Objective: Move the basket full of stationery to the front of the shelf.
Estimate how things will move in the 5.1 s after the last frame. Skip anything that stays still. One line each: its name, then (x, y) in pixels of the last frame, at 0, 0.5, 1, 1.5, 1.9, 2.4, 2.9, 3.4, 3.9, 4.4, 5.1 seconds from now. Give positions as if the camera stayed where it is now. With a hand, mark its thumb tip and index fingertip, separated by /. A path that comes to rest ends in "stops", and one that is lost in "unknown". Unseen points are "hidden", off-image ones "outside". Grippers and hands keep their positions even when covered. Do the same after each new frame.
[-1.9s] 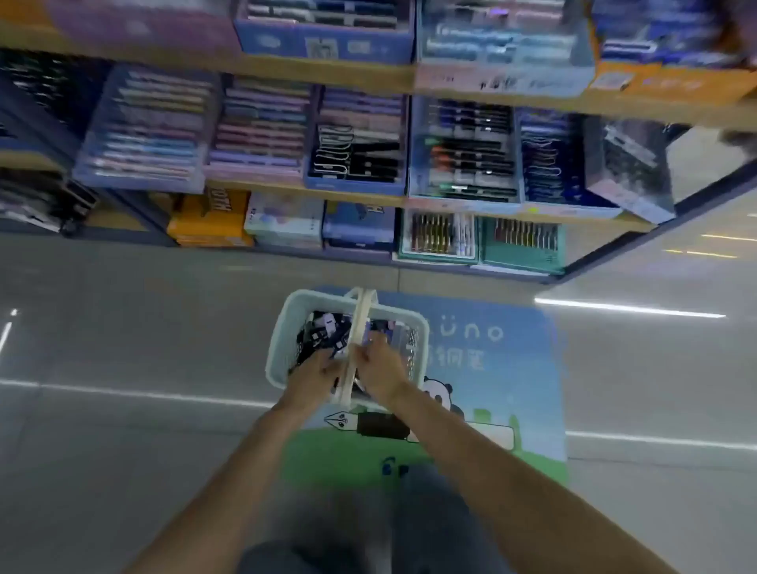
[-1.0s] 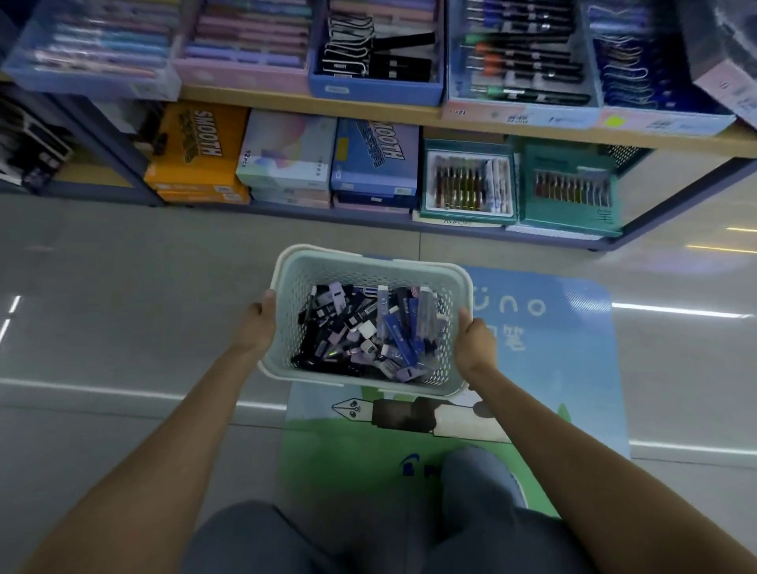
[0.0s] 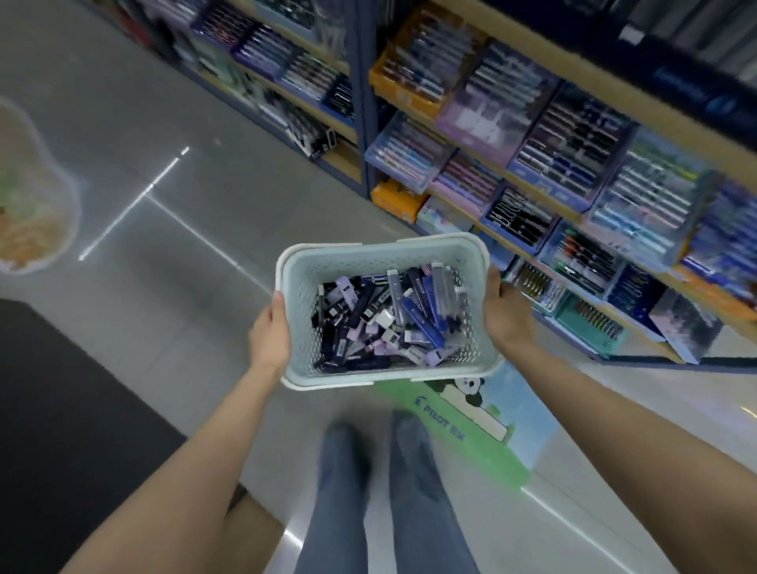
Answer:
pale green plastic basket of stationery: (388, 312) (270, 274) (94, 217) outside outside outside outside outside outside outside outside
left hand: (273, 290)/(288, 303) (125, 312)/(171, 320) outside outside outside outside outside outside outside outside outside
right hand: (492, 267)/(484, 306) (336, 173)/(350, 218) (98, 91)/(150, 138) outside outside outside outside outside outside outside outside

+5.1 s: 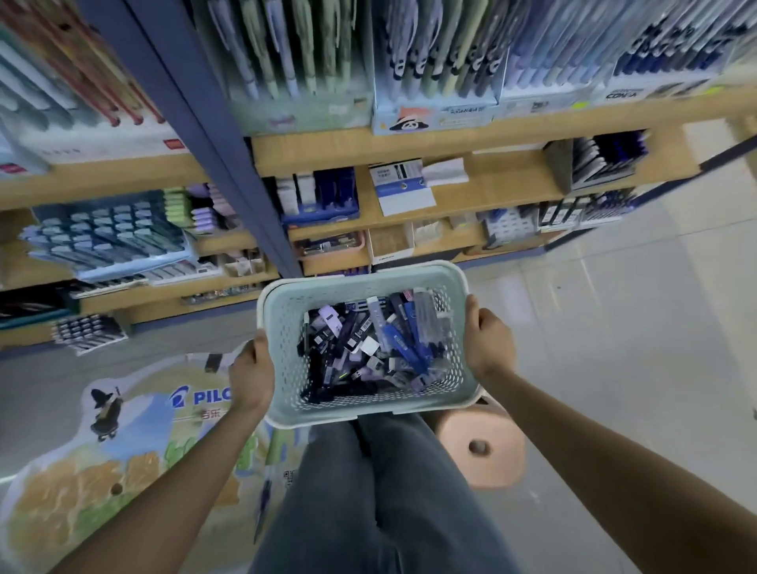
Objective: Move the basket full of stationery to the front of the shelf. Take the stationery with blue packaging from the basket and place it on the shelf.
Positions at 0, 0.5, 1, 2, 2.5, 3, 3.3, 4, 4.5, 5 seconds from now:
pale green plastic basket of stationery: (368, 344) (356, 354) (382, 330) (369, 345) stops
clear lead case with white cap: hidden hidden hidden hidden hidden hidden hidden (383, 313) (407, 304) (459, 300)
clear lead case with white cap: hidden hidden hidden hidden hidden hidden hidden hidden (406, 321) (443, 313)
clear lead case with white cap: hidden hidden hidden hidden hidden hidden hidden (358, 339) (394, 326) (435, 312)
blue lead case: hidden hidden hidden hidden hidden hidden hidden hidden (401, 331) (435, 321)
left hand: (259, 329)/(266, 365) (249, 359)/(265, 386) (305, 351)/(318, 363) (326, 371)/(334, 374) (327, 369)/(321, 372) (371, 333)/(363, 329) (377, 329)/(373, 332) (364, 340)/(367, 341) (409, 325)/(405, 324) (443, 317)/(442, 315)
right hand: (473, 296)/(467, 334) (442, 294)/(439, 325) (437, 274)/(437, 294) (396, 302)/(401, 314) (404, 310)/(407, 313) (383, 327)/(382, 307) (382, 331)/(387, 321) (384, 317)/(388, 319) (404, 313)/(399, 316) (459, 299)/(454, 299)

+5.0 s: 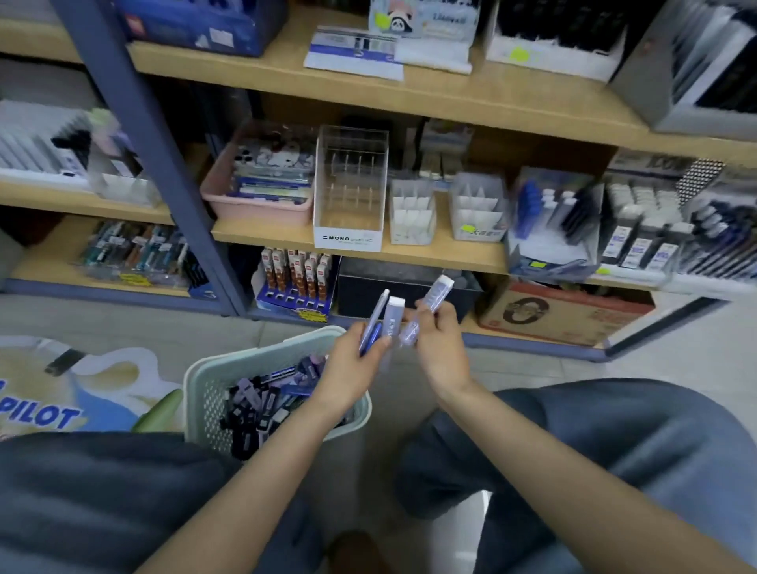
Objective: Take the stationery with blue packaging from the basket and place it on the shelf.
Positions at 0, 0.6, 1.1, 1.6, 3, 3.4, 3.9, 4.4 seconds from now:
clear lead case with white cap: (427, 309) (579, 226) (549, 215) (544, 225) (560, 214) stops
clear lead case with white cap: (390, 325) (457, 279) (465, 262) (463, 262) (574, 211) (568, 217) (564, 218) (572, 214)
clear lead case with white cap: (375, 317) (447, 265) (458, 248) (457, 248) (498, 240) (499, 241) (505, 242) (511, 234)
blue lead case: (373, 337) (439, 286) (448, 268) (448, 268) (487, 260) (488, 260) (494, 260) (493, 255)
left hand: (388, 331)/(389, 332) (452, 277)/(449, 283) (460, 261)/(456, 266) (461, 260)/(456, 263) (500, 253)/(494, 255) (498, 254)/(499, 254) (505, 254)/(507, 248) (507, 245)/(515, 244)
right hand: (424, 298)/(416, 300) (587, 216)/(586, 221) (561, 207)/(558, 202) (553, 222)/(545, 210) (580, 210)/(576, 201) (575, 216)/(566, 206) (573, 225)/(566, 210) (584, 208)/(586, 187)

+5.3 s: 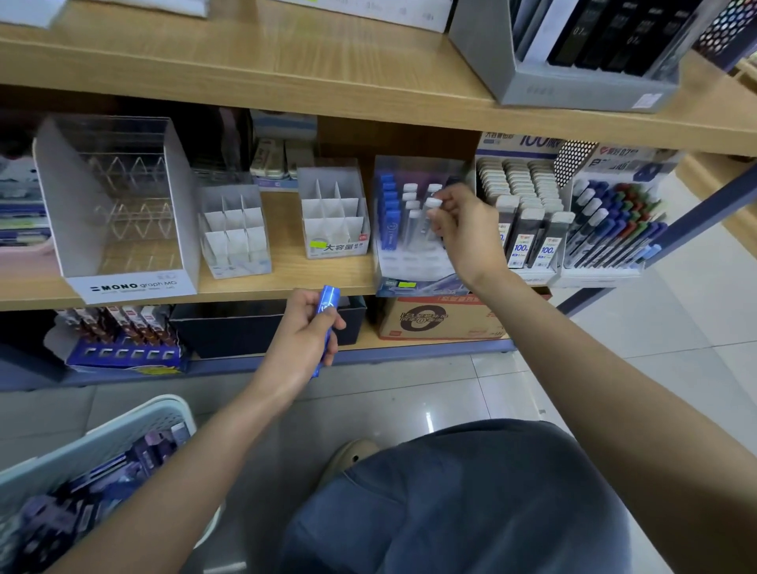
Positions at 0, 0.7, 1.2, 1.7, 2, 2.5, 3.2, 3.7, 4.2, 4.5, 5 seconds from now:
pale green plastic basket of stationery: (97, 491) (97, 491) (97, 491) (97, 491) (97, 491) (97, 491) (61, 529) (109, 490) (174, 450) (185, 456) (185, 456)
clear lead case with white cap: (426, 222) (414, 236) stops
blue lead case: (323, 325) (329, 305) (375, 295) (418, 229) (397, 235) (390, 237) hidden hidden hidden hidden hidden
blue lead case: hidden hidden hidden hidden hidden hidden (51, 486) (51, 486) (51, 486) (135, 417) (149, 419)
left hand: (329, 306)/(332, 303) (340, 293)/(343, 285) (382, 297)/(376, 297) (384, 298)/(402, 268) (384, 297)/(403, 266) (372, 308)/(393, 278) outside (9, 514)/outside (55, 481)/(54, 467) (178, 452)/(172, 438) (185, 445)/(192, 445)
right hand: (436, 208)/(434, 199) (425, 230)/(419, 218) (384, 290)/(388, 282) (433, 215)/(430, 207) (403, 219)/(401, 204) (399, 221)/(398, 207) (170, 444)/(188, 405) (226, 411)/(228, 393) (239, 437)/(222, 411) (236, 429)/(236, 419) (235, 441)/(236, 439)

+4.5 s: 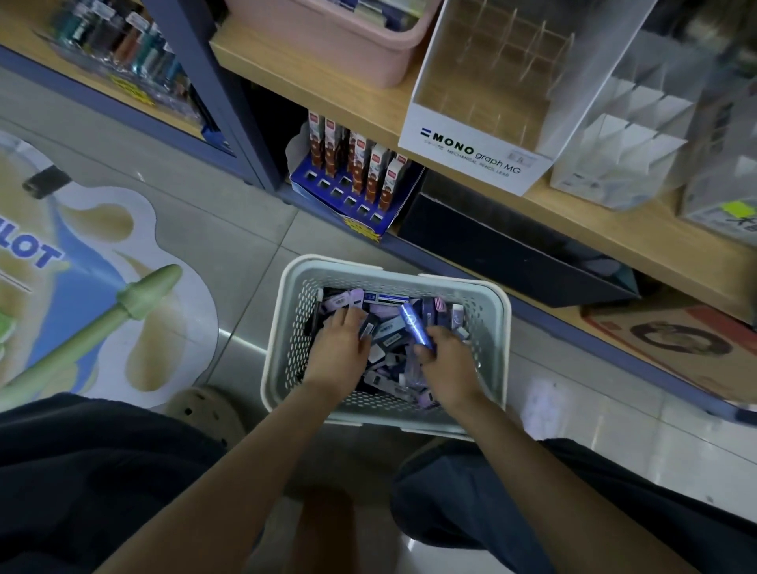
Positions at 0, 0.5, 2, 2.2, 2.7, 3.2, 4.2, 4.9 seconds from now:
blue lead case: (416, 327) (450, 354) (412, 368) (444, 401) outside outside outside outside
clear lead case with white cap: hidden hidden (428, 347) (445, 352) (663, 384) outside outside outside
dark navy lead case: hidden (413, 351) (432, 329) (451, 329) (608, 341) outside outside outside
left hand: (366, 331)/(362, 312) (378, 330)/(385, 335) (409, 342)/(413, 343) (432, 355)/(438, 341) (572, 374)/(593, 382) outside outside outside
right hand: (422, 341)/(422, 327) (427, 358)/(428, 357) (412, 328)/(408, 325) (437, 329)/(422, 334) (675, 346)/(665, 352) outside outside outside

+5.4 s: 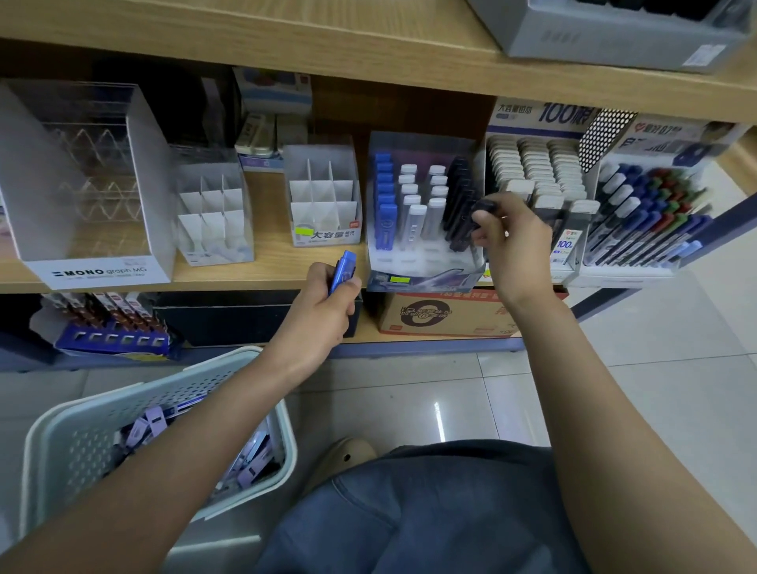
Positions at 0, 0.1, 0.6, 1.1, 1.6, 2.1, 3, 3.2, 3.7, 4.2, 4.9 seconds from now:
blue lead case: (342, 275) (343, 276) (356, 278) (427, 224) (402, 232) (391, 238) stops
black lead case with white label: hidden hidden (358, 323) (354, 297) (337, 304) (328, 298) (271, 276) (181, 285) (21, 197) (27, 227) outside
left hand: (355, 273)/(347, 288) (354, 278)/(348, 289) (373, 279)/(363, 291) (367, 295)/(361, 299) (346, 302)/(346, 305) (335, 298)/(334, 295) (279, 280)/(282, 262) (198, 294)/(194, 278) (70, 306)/(76, 259) (65, 315)/(69, 268) outside/(28, 321)
right hand: (485, 210)/(475, 201) (482, 213)/(470, 204) (467, 204)/(486, 201) (442, 206)/(438, 208) (407, 216)/(404, 212) (394, 225)/(390, 208) (282, 289)/(261, 273) (191, 287)/(165, 252) (51, 181)/(43, 173) (33, 213)/(32, 200) (12, 234)/(20, 219)

